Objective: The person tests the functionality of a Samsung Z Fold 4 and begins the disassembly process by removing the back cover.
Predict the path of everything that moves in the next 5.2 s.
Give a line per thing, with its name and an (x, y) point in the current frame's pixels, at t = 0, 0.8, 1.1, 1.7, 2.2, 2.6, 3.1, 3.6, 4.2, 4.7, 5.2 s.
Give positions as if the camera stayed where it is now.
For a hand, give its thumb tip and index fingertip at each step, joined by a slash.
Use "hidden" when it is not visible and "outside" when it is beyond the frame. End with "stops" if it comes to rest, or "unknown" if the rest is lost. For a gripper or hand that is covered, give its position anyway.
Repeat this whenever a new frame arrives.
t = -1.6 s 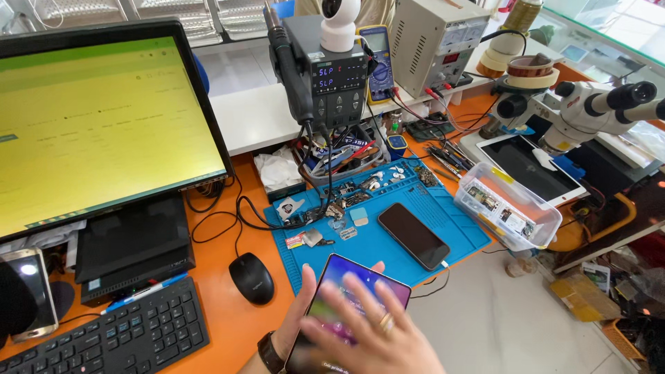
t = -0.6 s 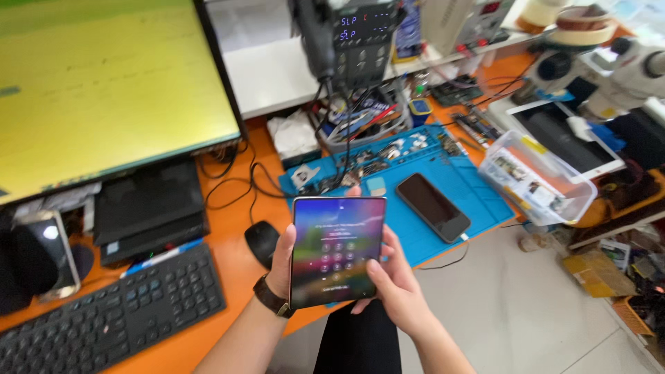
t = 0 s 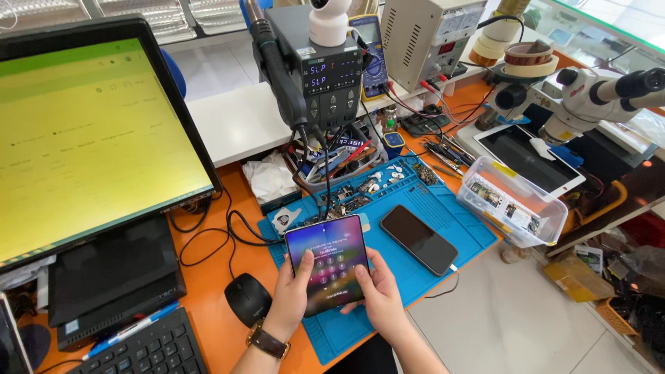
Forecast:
foldable Samsung phone: (329, 264) (325, 266) (331, 265) (335, 265) (339, 261) (339, 258) (336, 254) (336, 262) (365, 271) (369, 274) (371, 277)
left hand: (308, 256)/(318, 248) (293, 260)/(302, 254) (289, 263)/(293, 260) (311, 265)/(318, 255) (309, 267)/(310, 268) (313, 266)/(333, 255) (326, 264)/(327, 233) (330, 269)/(330, 237) (345, 268)/(346, 272) (341, 272)/(337, 267) (360, 279)/(333, 264)
right hand: (358, 272)/(352, 254) (360, 272)/(347, 254) (365, 268)/(342, 254) (371, 262)/(346, 252) (374, 259)/(350, 249) (366, 266)/(350, 245) (344, 286)/(346, 248) (334, 294)/(340, 250) (382, 276)/(377, 259) (406, 256)/(409, 241) (418, 260)/(431, 226)

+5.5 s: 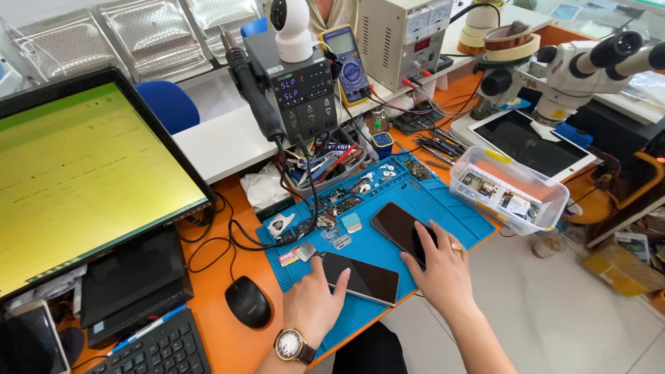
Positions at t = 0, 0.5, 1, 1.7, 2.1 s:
left hand: (348, 276)/(317, 265) (315, 312)/(294, 282) unknown
right hand: (404, 260)/(415, 230) (364, 302)/(356, 262) (253, 356)/(243, 311) (234, 322)/(236, 293) (248, 312)/(250, 283)

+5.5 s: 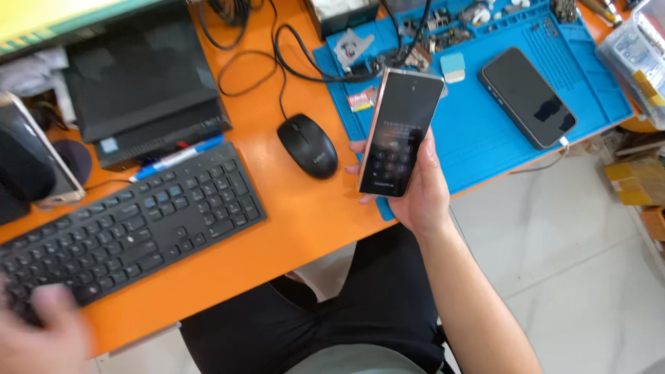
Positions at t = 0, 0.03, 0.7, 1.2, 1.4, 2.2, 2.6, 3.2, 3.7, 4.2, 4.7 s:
foldable Samsung phone: (400, 133) (400, 134) (408, 133) (390, 136) (351, 162) (318, 182) (315, 181) (310, 183) (311, 184) (309, 183) (305, 186)
black wired mouse: (308, 146) (308, 146) (311, 139) (259, 124) stops
right hand: (426, 144)/(394, 114) (426, 146)/(395, 114) (435, 147)/(400, 114) (416, 152)/(397, 114) (384, 172)/(359, 133) (349, 198)/(325, 149) (344, 200)/(328, 144) (324, 221)/(323, 150) (321, 210)/(321, 155) (332, 216)/(316, 154) (330, 219)/(310, 160)

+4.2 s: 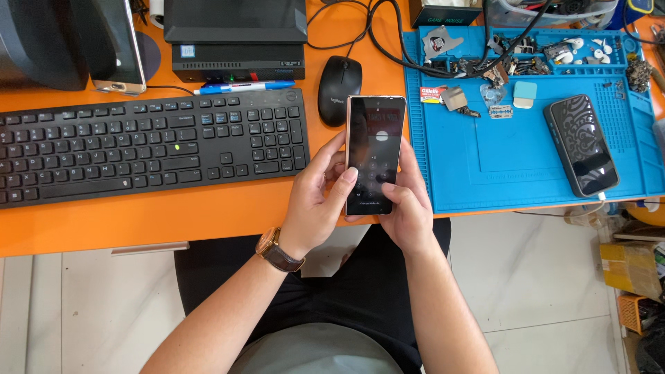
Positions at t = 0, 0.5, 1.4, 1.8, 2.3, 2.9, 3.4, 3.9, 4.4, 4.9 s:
foldable Samsung phone: (375, 156) (371, 157) (378, 157) (373, 155) (376, 156) (387, 160) (391, 157) (376, 153) (375, 160) (376, 161)
left hand: (354, 176)/(349, 135) (352, 175)/(347, 137) (356, 180)/(352, 136) (341, 166)/(349, 129) (378, 120)/(377, 106) (423, 149)/(418, 94) (404, 107)/(409, 89) (337, 176)/(353, 137) (342, 175)/(351, 146) (378, 162)/(362, 126)
right hand: (388, 193)/(390, 132) (388, 194)/(384, 135) (390, 192)/(382, 144) (381, 212)/(381, 137) (382, 205)/(378, 142) (384, 195)/(380, 145) (387, 190)/(385, 139) (373, 209)/(383, 136) (376, 205)/(384, 144) (376, 205)/(382, 146)

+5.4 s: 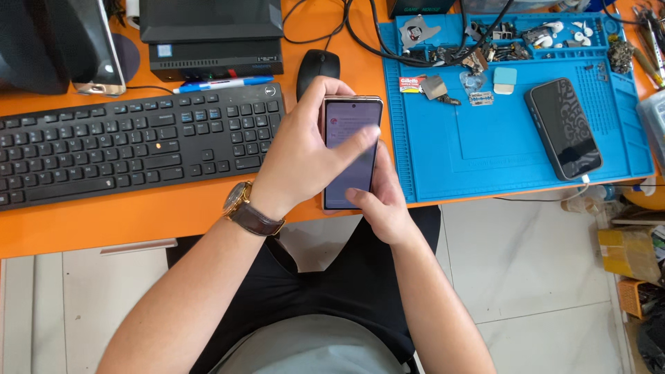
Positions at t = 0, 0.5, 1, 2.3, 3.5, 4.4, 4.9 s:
left hand: (373, 137)/(352, 105) (342, 108)/(357, 92) (351, 129)/(352, 78) (343, 119)/(348, 94) (325, 158)/(339, 130) (319, 166)/(324, 136) (314, 168)/(321, 137)
right hand: (348, 193)/(356, 138) (350, 192)/(354, 132) (383, 165)/(357, 129) (380, 166)/(350, 133) (367, 183)/(370, 127) (363, 185)/(369, 125) (348, 201)/(365, 123)

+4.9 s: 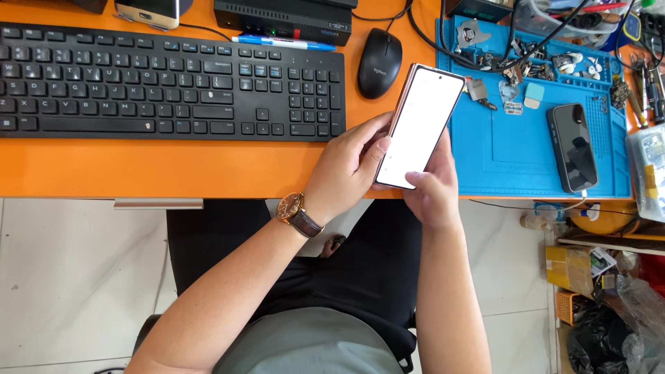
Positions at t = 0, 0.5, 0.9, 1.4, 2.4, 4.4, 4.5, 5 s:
foldable Samsung phone: (419, 128) (417, 126) (416, 124) (418, 126) (446, 136) (529, 153) stops
black wired mouse: (379, 62) (379, 62) (379, 62) (379, 62) (379, 62) (376, 58) (373, 48) (404, 106)
left hand: (388, 144)/(397, 114) (386, 143)/(396, 115) (385, 139)/(394, 113) (387, 141)/(395, 114) (407, 152)/(414, 129) (93, 118)/(53, 112) (104, 114)/(43, 60) (60, 116)/outside
right hand: (404, 183)/(432, 110) (415, 189)/(427, 106) (409, 192)/(424, 106) (410, 171)/(424, 108) (460, 154)/(441, 115) (353, 81)/(386, 32) (354, 68)/(382, 22) (389, 120)/(402, 88)

